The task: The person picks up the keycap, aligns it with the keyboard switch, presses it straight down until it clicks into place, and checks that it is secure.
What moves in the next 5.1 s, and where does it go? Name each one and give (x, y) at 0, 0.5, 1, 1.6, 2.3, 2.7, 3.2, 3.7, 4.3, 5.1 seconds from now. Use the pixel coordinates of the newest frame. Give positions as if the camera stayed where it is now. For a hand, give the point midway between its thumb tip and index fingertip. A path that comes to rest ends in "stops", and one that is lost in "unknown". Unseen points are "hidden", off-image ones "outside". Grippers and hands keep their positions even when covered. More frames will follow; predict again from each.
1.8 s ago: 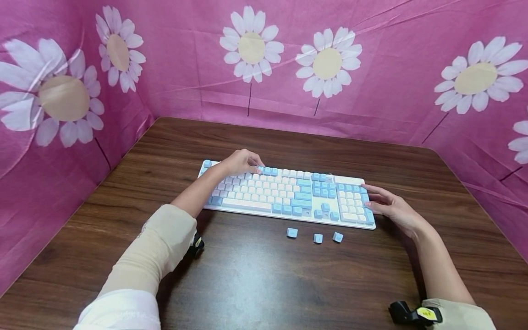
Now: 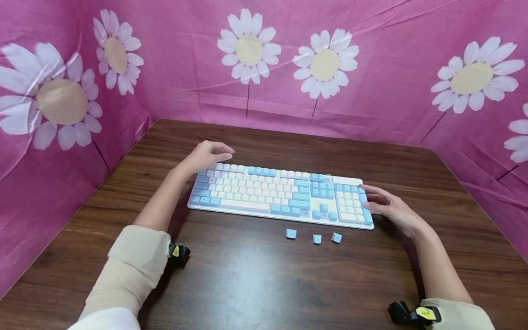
left hand: (236, 154) (209, 160) (206, 166) stops
right hand: (370, 196) (370, 195) (370, 195) (371, 195) (375, 192) (374, 180) (336, 190) (307, 212) (297, 231) (294, 235)

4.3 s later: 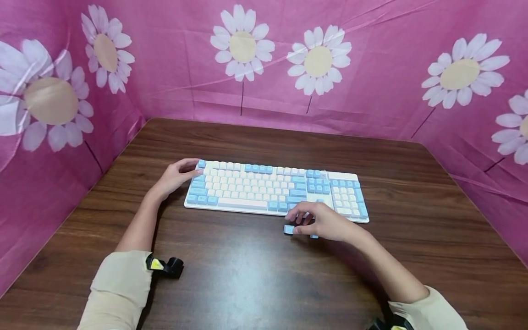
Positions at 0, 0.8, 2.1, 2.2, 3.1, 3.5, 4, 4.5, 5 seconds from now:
wide light blue keycap: (289, 229) (288, 229) (288, 228) (288, 229) (288, 225) (293, 220) (299, 212) (304, 207) (305, 206)
right hand: (295, 227) (292, 232) (291, 232) (291, 232) (292, 229) (297, 223) (304, 215) (309, 210) (309, 208)

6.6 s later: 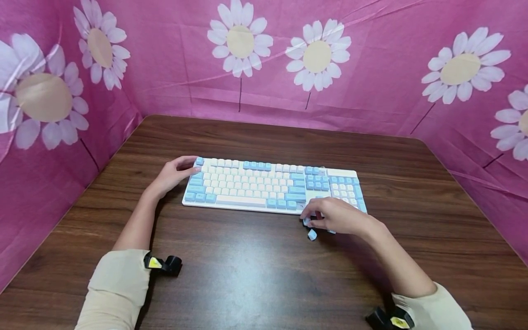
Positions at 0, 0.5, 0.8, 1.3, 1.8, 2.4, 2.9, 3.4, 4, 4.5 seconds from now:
wide light blue keycap: (307, 222) (300, 225) (299, 224) (297, 224) (296, 222) (297, 221) (299, 215) (302, 208) stops
right hand: (310, 225) (302, 227) (301, 222) (303, 223) (301, 226) (301, 225) (304, 218) (308, 211) stops

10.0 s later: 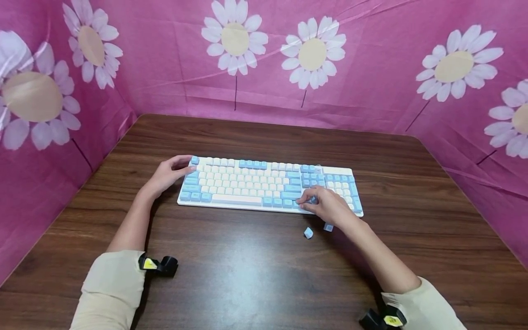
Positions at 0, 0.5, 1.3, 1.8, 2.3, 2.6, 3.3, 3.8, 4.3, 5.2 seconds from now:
small light blue keycap: (309, 233) (309, 233) (309, 233) (309, 233) (308, 234) (306, 233) (303, 232) (304, 228) (309, 220) (317, 208)
right hand: (305, 207) (305, 206) (314, 214) (315, 238) (312, 240) (309, 239) (308, 237) (309, 232) (316, 223) (323, 209)

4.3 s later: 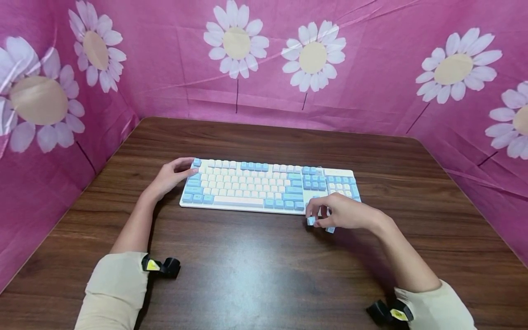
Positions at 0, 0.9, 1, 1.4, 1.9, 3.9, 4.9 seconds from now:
small light blue keycap: (311, 221) (318, 209) stops
right hand: (318, 224) (325, 210) stops

